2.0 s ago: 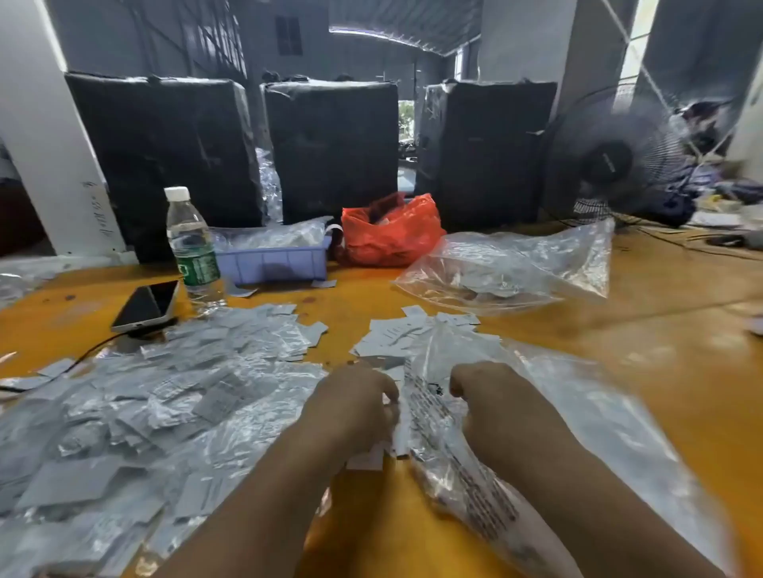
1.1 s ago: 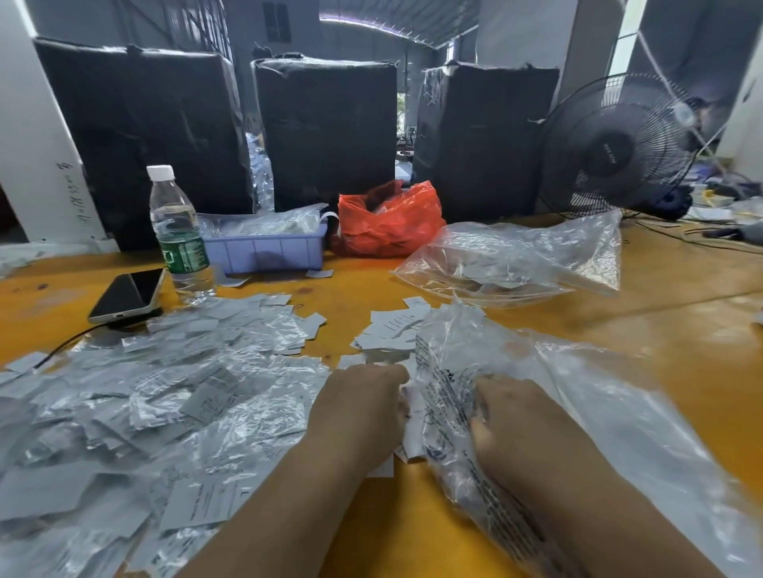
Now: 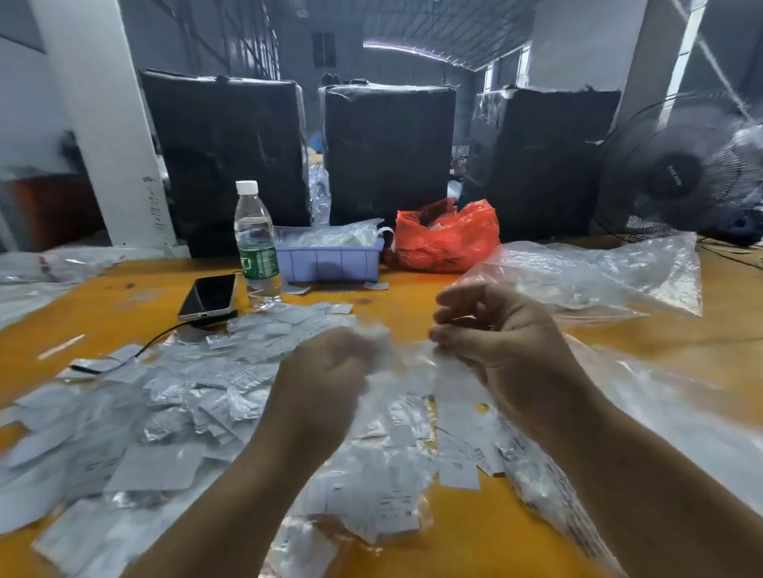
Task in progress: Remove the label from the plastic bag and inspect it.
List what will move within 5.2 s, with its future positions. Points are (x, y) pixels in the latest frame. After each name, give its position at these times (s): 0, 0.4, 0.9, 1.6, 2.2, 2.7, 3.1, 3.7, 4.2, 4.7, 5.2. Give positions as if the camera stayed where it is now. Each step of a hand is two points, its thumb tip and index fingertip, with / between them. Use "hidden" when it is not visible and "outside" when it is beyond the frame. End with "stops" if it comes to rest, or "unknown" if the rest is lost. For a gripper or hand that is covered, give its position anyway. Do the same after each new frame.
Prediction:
small white printed label: (376, 346) (370, 360) (364, 377) (364, 379) (360, 390) (364, 392) (379, 373) (401, 345) (395, 354) (387, 364) (392, 367)
small transparent plastic pouch: (415, 360) (362, 389) (383, 392) (338, 347) (339, 353) (343, 348) (360, 367) (341, 355) (348, 353) (348, 358) (357, 368)
left hand: (362, 353)/(390, 358) (328, 346)/(350, 374) (374, 396)/(369, 349) (343, 357)/(326, 327) (350, 348)/(330, 326) (366, 364)/(341, 329) (370, 382)/(362, 351) (356, 365)/(361, 367) (356, 358)/(361, 362) (354, 357)/(360, 360) (368, 372)/(369, 374)
right hand: (428, 338)/(435, 308) (378, 371)/(373, 356) (380, 364)/(376, 363) (390, 378)/(371, 389) (367, 389)/(366, 404) (370, 386)/(367, 402) (379, 380)/(376, 370) (387, 369)/(386, 348) (380, 379)/(382, 352) (376, 395)/(373, 354) (386, 398)/(373, 361)

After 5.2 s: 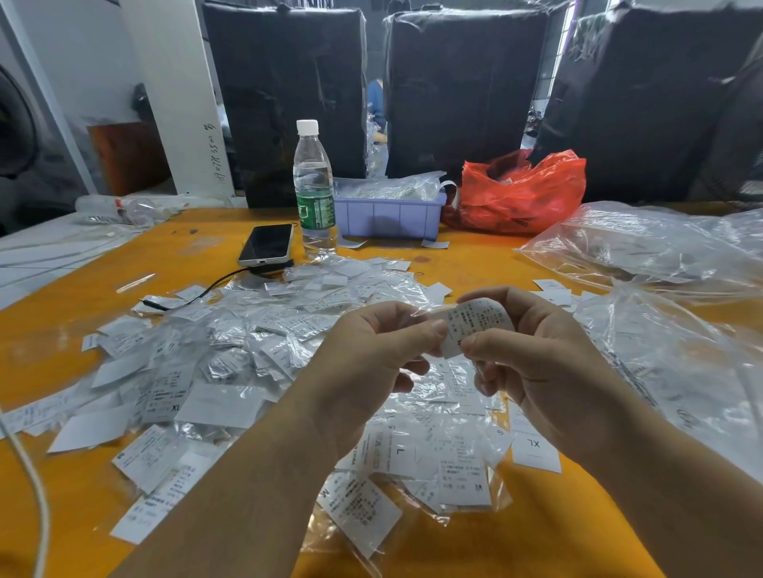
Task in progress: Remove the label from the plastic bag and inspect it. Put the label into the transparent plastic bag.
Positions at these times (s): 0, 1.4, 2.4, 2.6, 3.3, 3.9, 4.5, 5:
small white printed label: (472, 325) (479, 321) (428, 340) (430, 335) hidden hidden hidden hidden
small transparent plastic pouch: (429, 324) (420, 329) (418, 342) (421, 338) hidden hidden hidden hidden
left hand: (442, 329)/(442, 332) (427, 310)/(427, 335) (447, 333)/(443, 332) (442, 327)/(436, 326) (370, 323)/(365, 307) (471, 417)/(460, 385) (449, 402)/(463, 389) (481, 364)/(463, 382)
right hand: (464, 359)/(449, 318) (476, 344)/(467, 344) (449, 329)/(447, 342) (457, 319)/(455, 328) (450, 345)/(446, 333) (531, 433)/(515, 387) (510, 375)/(511, 396) (448, 353)/(455, 351)

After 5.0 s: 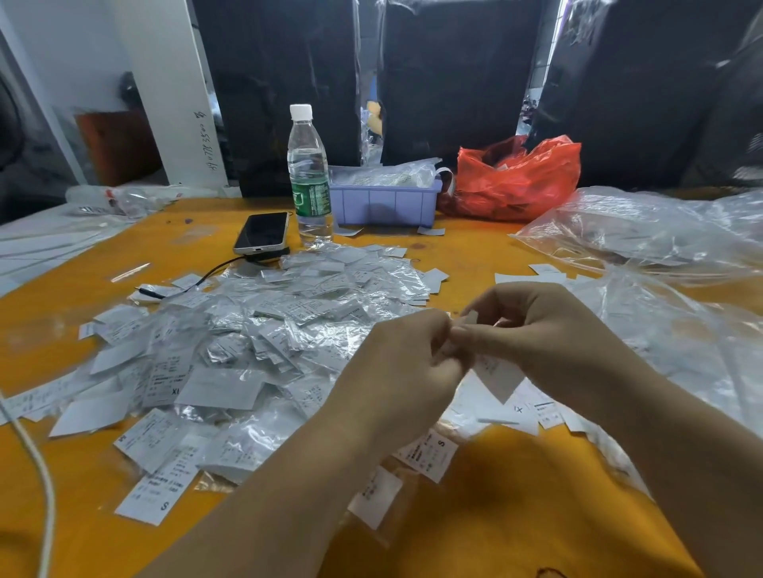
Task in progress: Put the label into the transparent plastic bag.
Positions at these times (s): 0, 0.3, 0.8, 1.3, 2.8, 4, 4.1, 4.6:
large clear plastic bag with printed warning: (685, 352) (685, 352) (685, 352) outside outside outside (667, 348) (667, 348)
white size L label: (463, 324) (426, 322) (476, 318) (593, 346) (608, 404) (583, 387) (578, 380) (483, 277)
left hand: (480, 342)/(461, 360) (428, 322)/(442, 318) (475, 312)/(486, 321) (587, 351)/(580, 360) (623, 420)/(606, 431) (591, 386)/(559, 407) (586, 381)/(559, 399) (488, 267)/(464, 213)
right hand: (447, 331)/(454, 330) (470, 336)/(461, 316) (515, 323)/(489, 329) (718, 408)/(656, 403) (648, 447)/(693, 440) (718, 441)/(712, 461) (709, 418)/(719, 442) (574, 263)/(589, 282)

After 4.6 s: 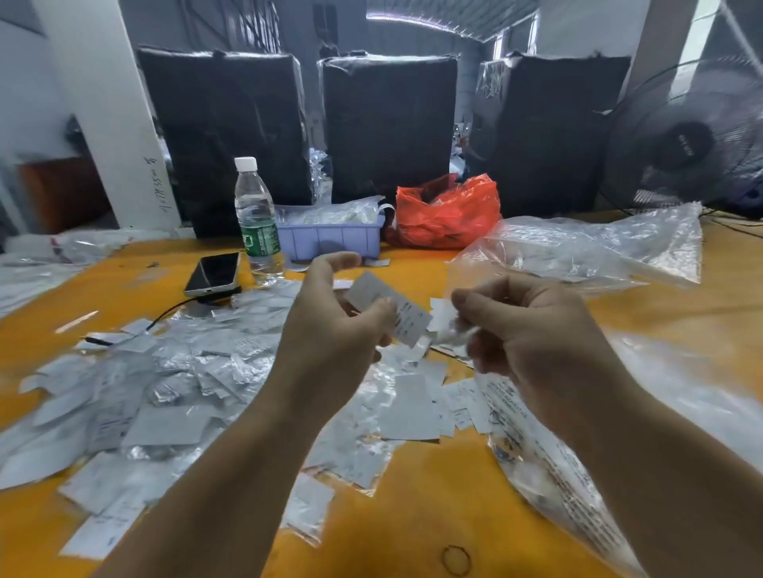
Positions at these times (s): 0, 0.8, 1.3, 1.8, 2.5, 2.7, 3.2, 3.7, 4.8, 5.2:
white size L label: (389, 309) (328, 341) (332, 348) (317, 337) (306, 334) (321, 342) (331, 345) (333, 350) (311, 341) (314, 342)
small transparent plastic pouch: (471, 286) (380, 305) (370, 320) (377, 316) (347, 353) (356, 362) (366, 359) (376, 353) (369, 345) (368, 348)
left hand: (392, 300)/(369, 258) (315, 332)/(328, 328) (334, 335)/(331, 323) (313, 325)/(310, 310) (297, 325)/(311, 315) (352, 337)/(358, 333) (353, 349)/(349, 335) (338, 343)/(345, 339) (333, 336)/(323, 322) (339, 346)/(330, 314)
right hand: (449, 294)/(461, 308) (374, 304)/(383, 320) (351, 329)/(365, 308) (365, 311)/(362, 334) (345, 369)/(343, 355) (329, 408)/(328, 352) (346, 387)/(346, 338) (371, 349)/(368, 330) (366, 338)/(368, 335) (360, 345)/(361, 355)

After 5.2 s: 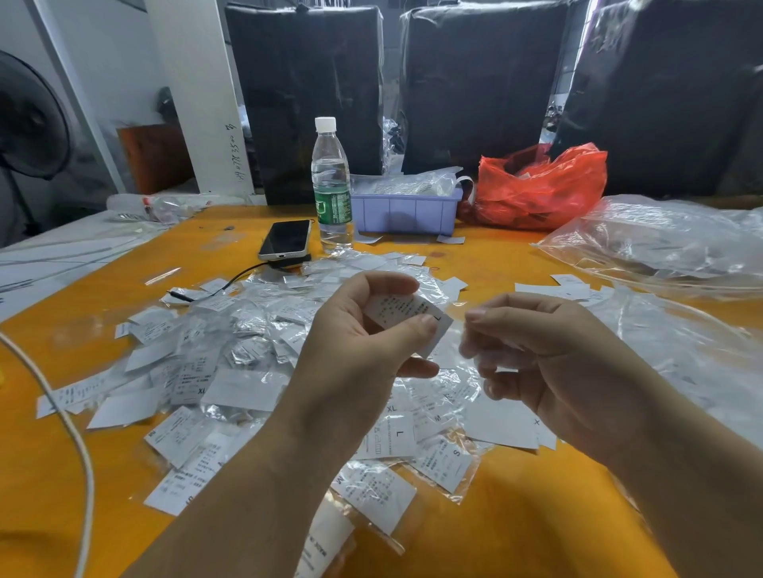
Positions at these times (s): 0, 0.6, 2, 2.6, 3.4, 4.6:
white size L label: (410, 319) (411, 317) (412, 317) (439, 330) (429, 311) (463, 325)
small transparent plastic pouch: (475, 334) (473, 334) (467, 335) (456, 335) (445, 317) hidden
left hand: (440, 328)/(432, 288) (442, 327)/(425, 275) (450, 322)/(413, 274) (433, 311)/(439, 304) (436, 318)/(430, 310) (411, 302)/(426, 318)
right hand: (467, 329)/(463, 341) (461, 313)/(457, 337) (457, 325)/(446, 337) (458, 315)/(449, 320) (456, 317)/(455, 294) (452, 326)/(464, 288)

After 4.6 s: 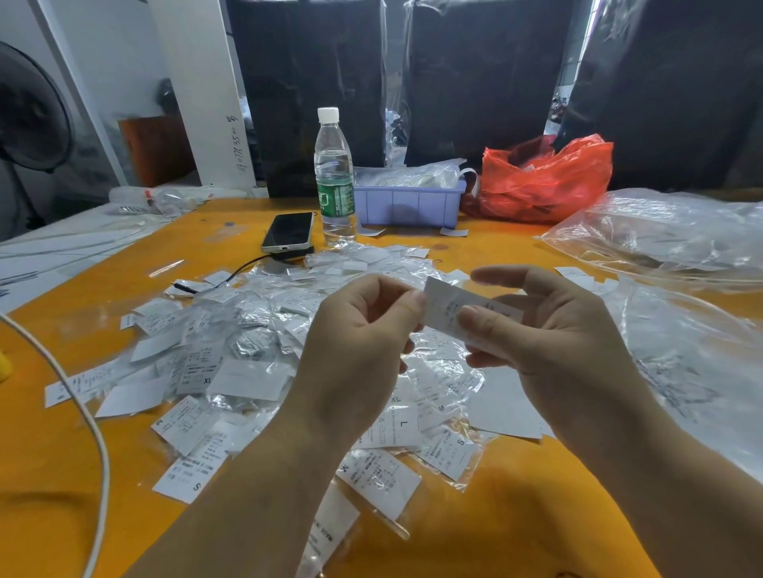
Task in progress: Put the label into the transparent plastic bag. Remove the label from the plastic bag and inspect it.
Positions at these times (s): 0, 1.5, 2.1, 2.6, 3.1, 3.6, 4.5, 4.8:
white size L label: (467, 315) (496, 343) (475, 332) (471, 326) (473, 324) (470, 347) (503, 321) (542, 328)
white paper tag with blank back: hidden (482, 360) (459, 351) (427, 334) hidden hidden hidden hidden
left hand: (416, 292)/(431, 308) (456, 359)/(446, 352) (446, 345)/(431, 364) (397, 325)/(403, 340) (442, 357)/(436, 359) (464, 338)/(449, 330) (495, 310)/(502, 321) (526, 316)/(536, 327)
right hand: (457, 316)/(469, 278) (485, 345)/(465, 309) (468, 333)/(472, 299) (483, 311)/(485, 320) (477, 304)/(482, 320) (455, 328)/(475, 357) (648, 369)/(615, 381) (635, 386)/(579, 388)

